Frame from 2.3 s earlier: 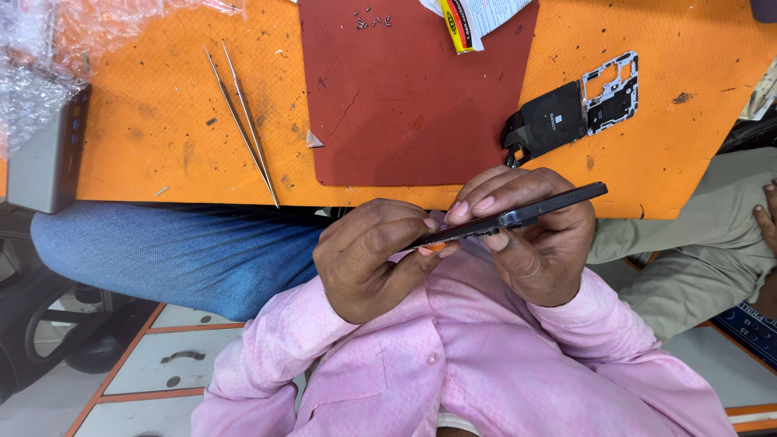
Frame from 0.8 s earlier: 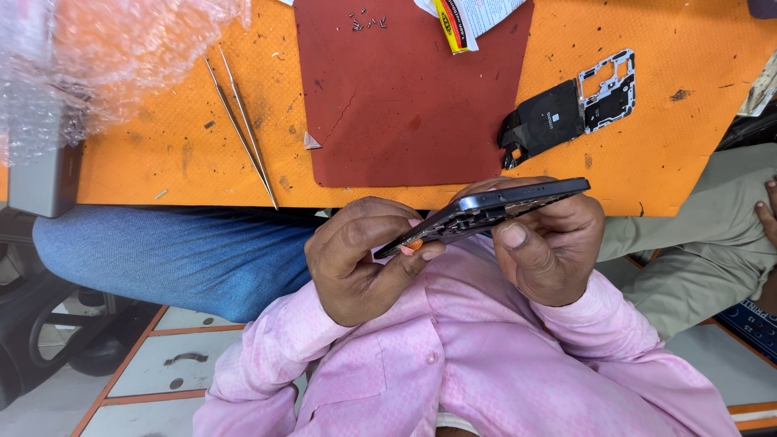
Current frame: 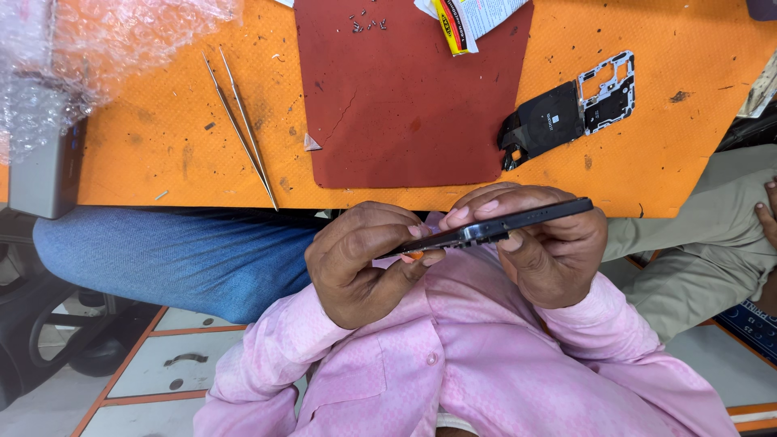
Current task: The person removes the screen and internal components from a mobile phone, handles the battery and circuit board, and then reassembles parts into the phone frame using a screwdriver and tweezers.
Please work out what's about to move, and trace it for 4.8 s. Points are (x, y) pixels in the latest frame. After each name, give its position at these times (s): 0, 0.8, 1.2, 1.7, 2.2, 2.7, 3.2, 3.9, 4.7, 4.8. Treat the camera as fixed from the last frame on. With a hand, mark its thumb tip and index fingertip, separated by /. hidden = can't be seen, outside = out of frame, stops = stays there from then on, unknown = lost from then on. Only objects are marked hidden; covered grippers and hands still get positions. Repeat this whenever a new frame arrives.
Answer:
black smartphone with open back: (488, 228) (498, 256) (497, 276) (500, 276) (496, 262) (498, 262) (494, 248) (474, 195) (442, 215) (440, 223)
left hand: (436, 254)/(411, 232) (438, 263)/(412, 240) (425, 253)/(408, 245) (425, 257)/(410, 246) (431, 253)/(407, 240) (433, 260)/(410, 242) (431, 257)/(410, 238) (438, 236)/(411, 228) (396, 245)/(353, 208) (386, 239)/(351, 219)
right hand: (506, 238)/(486, 210) (497, 256)/(489, 229) (502, 271)/(490, 241) (511, 276)/(494, 244) (490, 272)/(489, 232) (506, 263)/(491, 233) (496, 256)/(486, 223) (476, 207)/(485, 198) (465, 212)/(433, 182) (461, 217)/(428, 189)

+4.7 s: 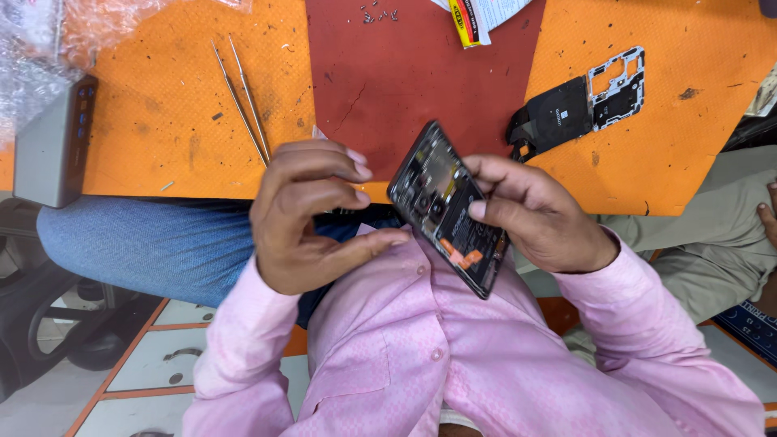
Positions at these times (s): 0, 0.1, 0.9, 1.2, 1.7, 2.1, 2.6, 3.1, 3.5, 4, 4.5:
black smartphone with open back: (449, 209) (448, 217) (458, 233) (463, 233) (467, 217) (462, 202) (474, 201) (470, 196) stops
left hand: (404, 237)/(362, 199) (394, 232)/(360, 209) (418, 247)/(432, 241) (418, 238)/(435, 235) (432, 214)/(456, 199) (429, 196)/(438, 179) (438, 178)/(451, 161) (444, 182)/(452, 150) (443, 182)/(451, 148) stops
right hand: (473, 206)/(442, 175) (469, 212)/(435, 182) (466, 215)/(436, 206) (466, 213)/(435, 203) (465, 226)/(423, 168) (477, 205)/(432, 198) (487, 189)/(432, 185) (487, 179)/(417, 177) (484, 174)/(414, 176) (484, 175)/(413, 171) (481, 168)/(418, 189)

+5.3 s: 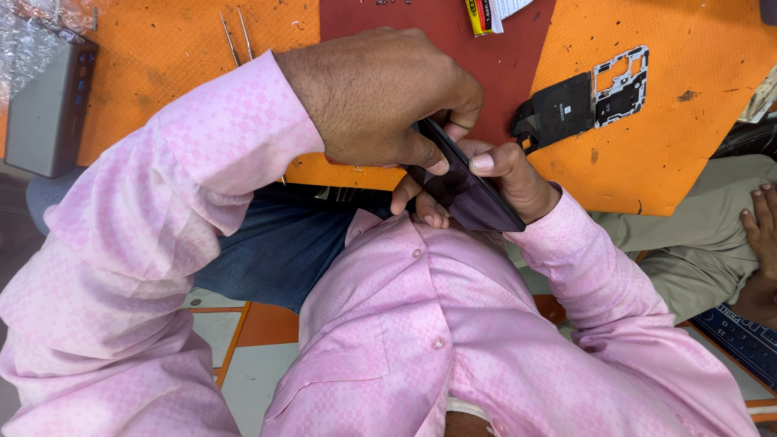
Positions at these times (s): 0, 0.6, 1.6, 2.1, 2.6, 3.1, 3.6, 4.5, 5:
black smartphone with open back: (460, 182) (461, 181) (460, 176) (457, 174) (455, 157) (448, 93) (184, 86) (393, 113) (376, 123)
left hand: (436, 170)/(442, 132) (437, 169)/(443, 132) (437, 165)/(437, 132) (438, 164)/(442, 124) (419, 100)/outside (414, 168)/(393, 111) (152, 107)/(111, 99) (362, 125)/(363, 100) (374, 106)/(385, 85)
right hand: (482, 159)/(419, 181) (481, 157)/(422, 179) (475, 117)/(381, 159) (472, 112)/(376, 155) (500, 124)/(394, 142) (454, 145)/(472, 73) (355, 163)/(390, 63) (430, 259)/(427, 245) (602, 137)/(633, 95)

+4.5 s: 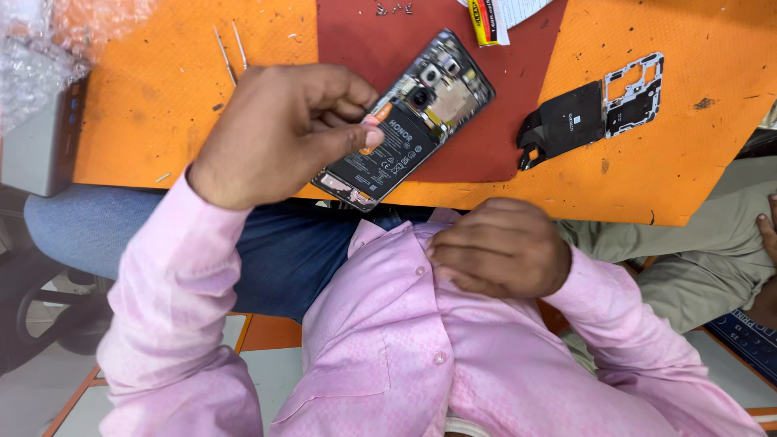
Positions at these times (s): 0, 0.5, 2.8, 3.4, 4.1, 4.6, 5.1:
black and silver motherboard cover: (592, 112) (605, 101) (721, 37) (370, 80) (427, 95) (449, 92) (444, 95)
left hand: (374, 136)/(375, 111) (386, 117)/(397, 95) (653, 15)/outside (383, 181)/(342, 30) (411, 165)/(454, 53) (430, 163)/(473, 63) (429, 163)/(475, 62)
right hand: (441, 270)/(438, 256) (620, 145)/(654, 104) outside/(673, 86) (415, 124)/outside (472, 162)/(552, 23) (516, 128)/(550, 78) (488, 139)/(509, 109)

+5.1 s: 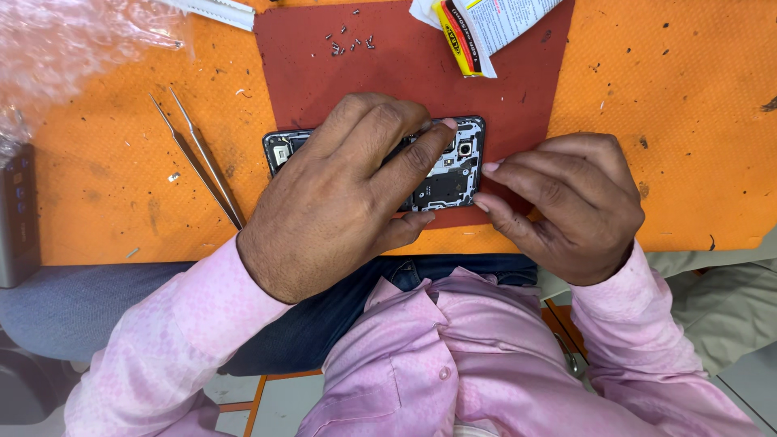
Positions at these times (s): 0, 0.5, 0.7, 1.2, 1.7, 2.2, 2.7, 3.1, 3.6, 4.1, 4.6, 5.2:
black and silver motherboard cover: (413, 169) (416, 166) (415, 165) (415, 167) (412, 179) (409, 197) (414, 197) (400, 197) (372, 182) (368, 172) (371, 173) (381, 173)
left hand: (410, 227)/(446, 128) (417, 225)/(449, 127) (418, 224)/(446, 126) (423, 225)/(440, 125) (421, 206)/(443, 125) (426, 208)/(446, 119) (422, 215)/(417, 151) (417, 219)/(404, 177) (403, 210)/(408, 195) (404, 214)/(404, 201) (398, 213)/(404, 195) (404, 207)/(409, 194)
right hand: (476, 191)/(494, 164) (467, 200)/(482, 169) (466, 200)/(481, 170) (470, 194)/(483, 166) (467, 197)/(488, 169) (461, 202)/(488, 182) (472, 214)/(474, 205) (452, 236)/(435, 214) (458, 162)/(428, 149) (455, 161)/(426, 146) (485, 152)/(448, 140) (505, 140)/(467, 136)

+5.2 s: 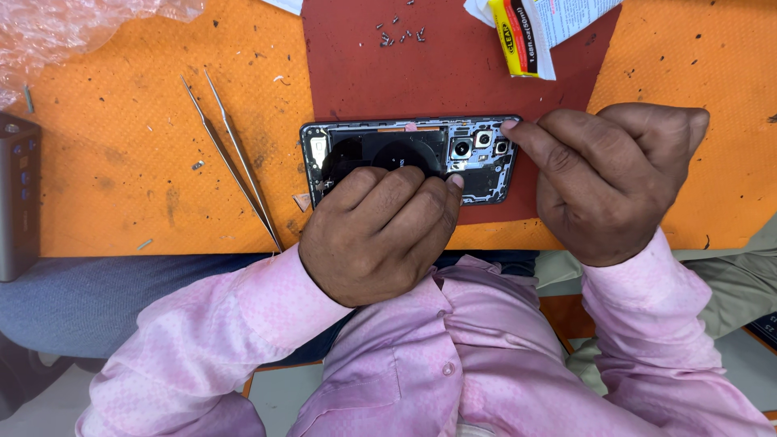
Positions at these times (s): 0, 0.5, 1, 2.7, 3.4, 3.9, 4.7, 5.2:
black and silver motherboard cover: (439, 159) (439, 158) (433, 142) stops
yellow and white glue tube: (544, 25) (544, 25) (544, 25) outside outside outside outside outside
left hand: (443, 196)/(451, 183) (444, 213)/(458, 174) (424, 222)/(444, 182) outside outside outside outside outside
right hand: (545, 131)/(509, 124) (509, 188)/(491, 180) (526, 188)/(500, 177) (702, 7)/outside (637, 17)/outside (601, 3)/outside (580, 15)/outside (555, 21)/(540, 3)

